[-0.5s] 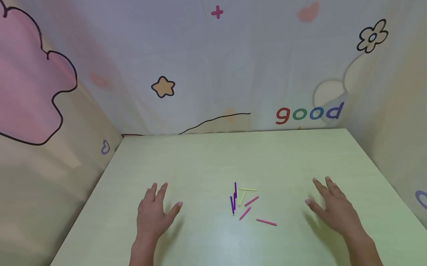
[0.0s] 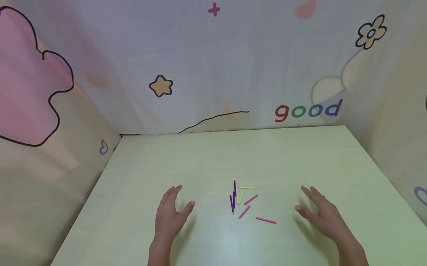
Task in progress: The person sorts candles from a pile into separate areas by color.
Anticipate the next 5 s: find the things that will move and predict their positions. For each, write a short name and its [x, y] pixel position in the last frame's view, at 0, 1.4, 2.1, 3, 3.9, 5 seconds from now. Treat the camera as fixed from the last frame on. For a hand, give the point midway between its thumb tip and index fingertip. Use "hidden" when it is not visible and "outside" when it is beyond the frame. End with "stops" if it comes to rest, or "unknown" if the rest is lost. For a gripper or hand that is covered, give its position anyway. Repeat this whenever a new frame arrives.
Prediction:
pink candle: [266, 220] [266, 220] [266, 220] [266, 220] [266, 221] [264, 211]
left hand: [191, 190] [227, 193] [231, 200] [233, 202] [230, 201] [229, 199]
right hand: [295, 193] [271, 203] [269, 212] [270, 214] [271, 214] [271, 206]

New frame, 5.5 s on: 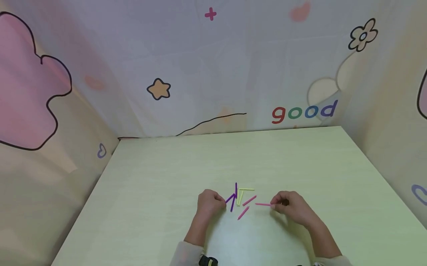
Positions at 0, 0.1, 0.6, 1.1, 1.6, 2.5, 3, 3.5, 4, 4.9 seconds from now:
pink candle: [265, 205] [264, 203] [261, 194] [257, 183] [252, 177] [246, 168] stops
right hand: [270, 201] [269, 199] [266, 191] [262, 182] [257, 176] [252, 167] stops

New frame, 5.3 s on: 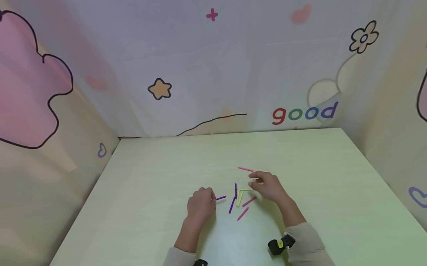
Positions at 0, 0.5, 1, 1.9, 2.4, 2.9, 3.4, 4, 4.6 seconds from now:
purple candle: [220, 198] [211, 202] [201, 200] [184, 197] [179, 198] stops
left hand: [215, 196] [207, 200] [198, 198] [183, 195] [179, 196] [175, 197] [180, 198] stops
right hand: [249, 177] [250, 187] [252, 194] [251, 195] [252, 195] [253, 195] [255, 196] [255, 196] [259, 193]

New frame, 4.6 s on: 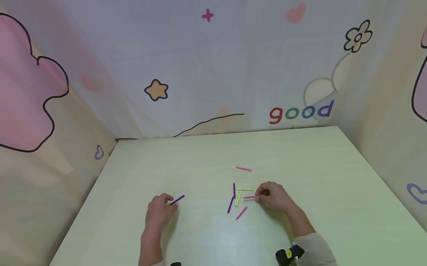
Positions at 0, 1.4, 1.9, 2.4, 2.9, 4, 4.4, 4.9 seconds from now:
pink candle: [252, 197] [256, 184] [254, 179] [250, 175] [248, 173] stops
left hand: [180, 198] [207, 201] [216, 199] [222, 199] [229, 200] [228, 204] stops
right hand: [256, 192] [260, 181] [258, 176] [255, 172] [253, 170] [252, 168] stops

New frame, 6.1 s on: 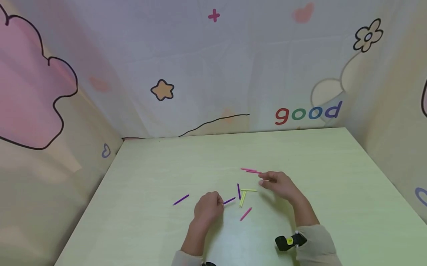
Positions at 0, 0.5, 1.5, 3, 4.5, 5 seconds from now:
purple candle: [229, 201] [227, 202] [205, 202] [186, 201] [188, 203] [185, 205]
yellow candle: [249, 190] [249, 190] [249, 190] [249, 191] [255, 191] [262, 192]
left hand: [222, 201] [221, 201] [202, 202] [185, 202] [187, 202] [191, 201]
right hand: [259, 176] [258, 182] [251, 186] [255, 189] [261, 190] [268, 191]

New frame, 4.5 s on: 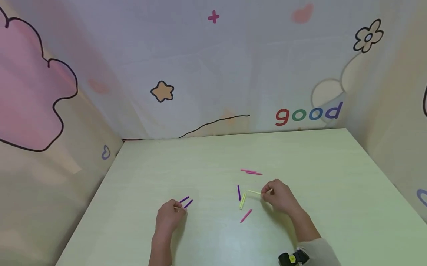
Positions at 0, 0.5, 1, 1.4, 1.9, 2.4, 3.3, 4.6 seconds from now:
yellow candle: [255, 192] [262, 194] [267, 192] [272, 192] [278, 193] [287, 192] [295, 189] [294, 193]
left hand: [187, 203] [191, 202] [199, 199] [207, 199] [217, 199] [225, 199] [235, 197] [237, 192]
right hand: [262, 191] [268, 193] [274, 192] [278, 192] [284, 193] [291, 192] [299, 188] [298, 190]

